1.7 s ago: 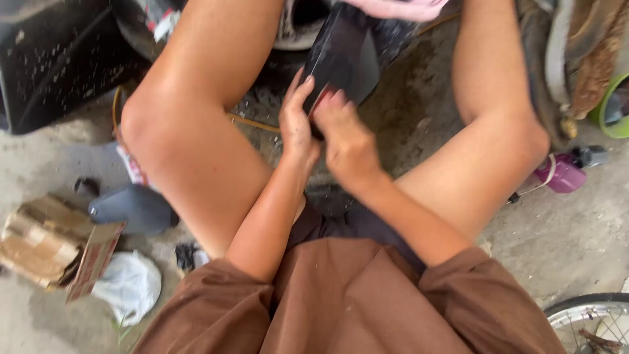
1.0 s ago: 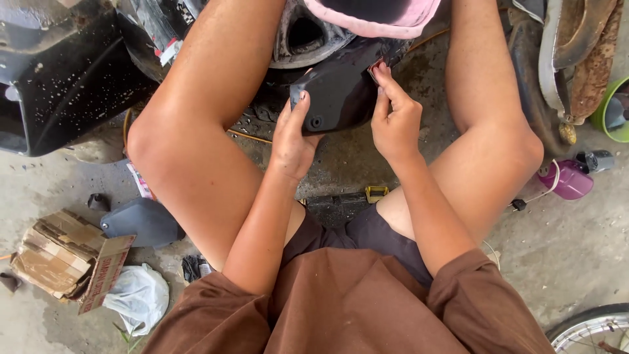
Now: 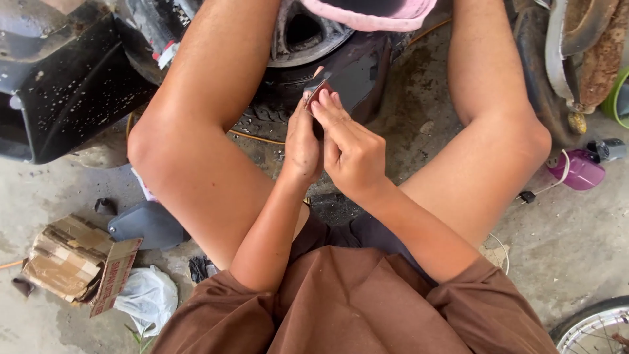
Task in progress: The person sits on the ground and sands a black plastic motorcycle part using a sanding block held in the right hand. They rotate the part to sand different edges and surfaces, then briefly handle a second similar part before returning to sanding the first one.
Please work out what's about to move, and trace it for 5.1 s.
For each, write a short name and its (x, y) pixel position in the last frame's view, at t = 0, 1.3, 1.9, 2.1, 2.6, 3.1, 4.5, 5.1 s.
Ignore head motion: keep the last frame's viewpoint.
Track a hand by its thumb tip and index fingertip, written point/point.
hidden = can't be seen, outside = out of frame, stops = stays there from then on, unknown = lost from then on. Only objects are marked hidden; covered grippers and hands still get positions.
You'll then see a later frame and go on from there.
glossy black plastic side cover: (349, 77) (357, 74) (353, 73) (355, 74) (341, 83) (345, 80) (348, 89) (348, 89)
reddish-brown sanding block: (317, 95) (316, 91) (329, 82) (312, 85) (377, 39) hidden (372, 60) (387, 51)
left hand: (306, 90)/(335, 87) (306, 88)/(337, 79) (300, 89)/(315, 91) (310, 85)/(316, 70) (322, 89)/(307, 71) (339, 92)/(314, 68) (340, 102)/(320, 78) (336, 102)/(320, 78)
right hand: (327, 120)/(310, 105) (362, 74)/(350, 54) (338, 103)/(324, 88) (317, 112)/(299, 98) (383, 66)/(371, 37) (393, 57)/(383, 33) (380, 89)/(369, 62) (392, 78)/(383, 52)

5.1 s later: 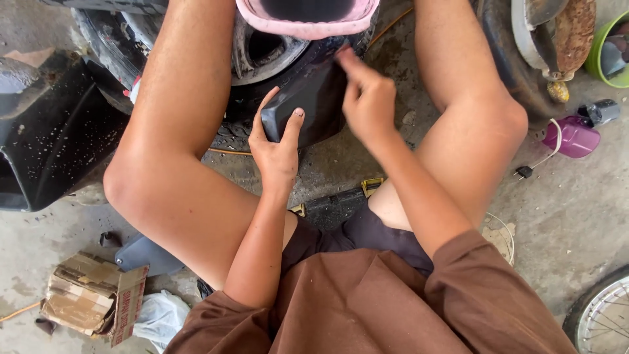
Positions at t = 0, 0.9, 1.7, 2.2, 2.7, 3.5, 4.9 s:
reddish-brown sanding block: (343, 52) (324, 89) (319, 89) (337, 74) (335, 74) (315, 88) (344, 69)
left hand: (298, 111)/(279, 89) (287, 120)/(289, 88) (298, 123)/(298, 88) (288, 117)/(293, 84) (282, 121)/(287, 89) (273, 115)/(276, 89) (283, 118)/(283, 91)
right hand: (353, 77)/(339, 54) (333, 116)/(312, 92) (331, 124)/(308, 100) (346, 103)/(329, 76) (344, 96)/(330, 73) (328, 107)/(310, 88) (358, 89)/(341, 69)

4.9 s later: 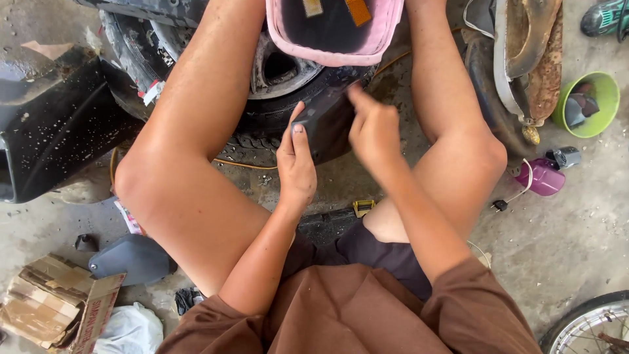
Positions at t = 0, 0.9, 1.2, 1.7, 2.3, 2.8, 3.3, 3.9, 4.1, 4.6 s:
glossy black plastic side cover: (329, 113) (319, 113) (320, 111) (326, 111) (326, 109) (322, 111) (312, 113) stops
reddish-brown sanding block: (353, 89) (341, 93) (339, 103) (355, 103) (341, 123) (342, 121) (355, 89) (350, 97) (356, 81) (350, 97)
left hand: (296, 128)/(297, 103) (293, 126)/(296, 99) (289, 126)/(293, 101) (288, 125)/(291, 101) (292, 125)/(295, 100) (281, 119)/(286, 97) (255, 110)/(273, 95) (250, 103)/(267, 92) (253, 108)/(261, 95) (265, 120)/(269, 103)
right hand: (364, 108)/(351, 89) (347, 113)/(333, 92) (346, 122)/(330, 105) (362, 125)/(354, 103) (339, 150)/(328, 125) (341, 144)/(329, 124) (362, 110)/(351, 89) (353, 115)/(343, 97) (363, 96)/(350, 79) (355, 113)/(342, 96)

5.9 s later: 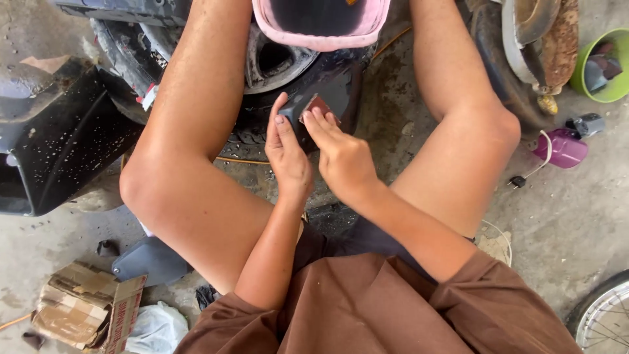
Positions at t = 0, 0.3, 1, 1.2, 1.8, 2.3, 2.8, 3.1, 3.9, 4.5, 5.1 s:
glossy black plastic side cover: (326, 98) (320, 107) (342, 116) (343, 117) (309, 97) (288, 95) (281, 35) (286, 14) (274, 23) (289, 9) outside
reddish-brown sanding block: (317, 109) (395, 71) (398, 75) (398, 77) (402, 81) outside outside outside outside outside outside
left hand: (277, 119)/(279, 97) (247, 112)/(259, 93) (289, 115)/(277, 94) (289, 113)/(280, 94) (249, 110)/(239, 90) (225, 112)/(225, 98) (241, 52)/(225, 16) (253, 10)/outside (227, 34)/outside (246, 38)/outside (223, 53)/(214, 5)
right hand: (322, 135)/(301, 117) (400, 74)/(407, 53) (432, 71)/(410, 58) (401, 74)/(408, 56) (412, 74)/(413, 52) (326, 7)/(313, 5) outside outside outside outside outside

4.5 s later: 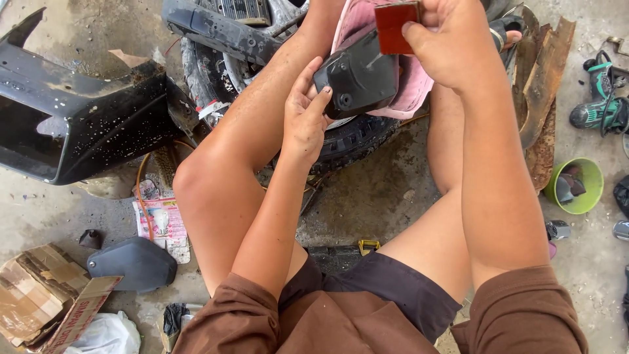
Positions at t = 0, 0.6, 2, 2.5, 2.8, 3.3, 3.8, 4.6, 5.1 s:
glossy black plastic side cover: (359, 77) (371, 61) (396, 56) (373, 64) (367, 49) (93, 169) (196, 235) (208, 240) (208, 240)
reddish-brown sanding block: (397, 28) (467, 21) (425, 94) (408, 122) (397, 138) (369, 146) (360, 155) stops
left hand: (328, 88)/(322, 59) (301, 93)/(304, 59) (352, 105)/(342, 67) (342, 111)/(332, 76) (296, 107)/(273, 63) (64, 239)/(30, 220) (176, 267)/(171, 268) (144, 270)/(138, 301) (129, 281)/(136, 282)
right hand: (406, 30)/(390, 15) (477, 23)/(476, 3) (431, 97)/(433, 87) (414, 125)/(415, 116) (406, 142)/(404, 132) (379, 148)/(367, 140) (367, 158)/(359, 150) (363, 160)/(358, 151) (361, 159)/(356, 150)

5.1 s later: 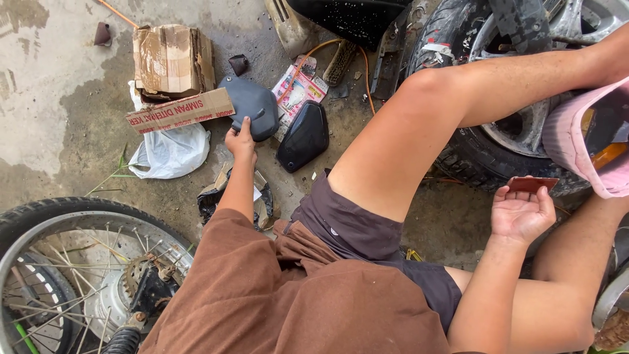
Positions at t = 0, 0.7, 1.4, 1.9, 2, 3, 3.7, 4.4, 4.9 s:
matte grey plastic side cover: (250, 108) (425, 63) (611, 247) (608, 243) (600, 240) (559, 197) (540, 174) (531, 179) (528, 177)
reddish-brown sanding block: (532, 184) (581, 207) outside outside outside (604, 244) outside (619, 177) hidden
left hand: (246, 116)/(245, 122) (394, 88)/(374, 71) (565, 248)/(577, 215) (551, 212)/(546, 196) (549, 201)/(540, 191) (543, 159)/(544, 167) (536, 172)/(526, 155) (531, 157)/(515, 147) (508, 161)/(509, 153)
right hand: (539, 190)/(533, 180) (595, 216)/(586, 204) outside outside outside (599, 223)/(599, 222) outside (623, 177)/outside (498, 214)/(519, 169)

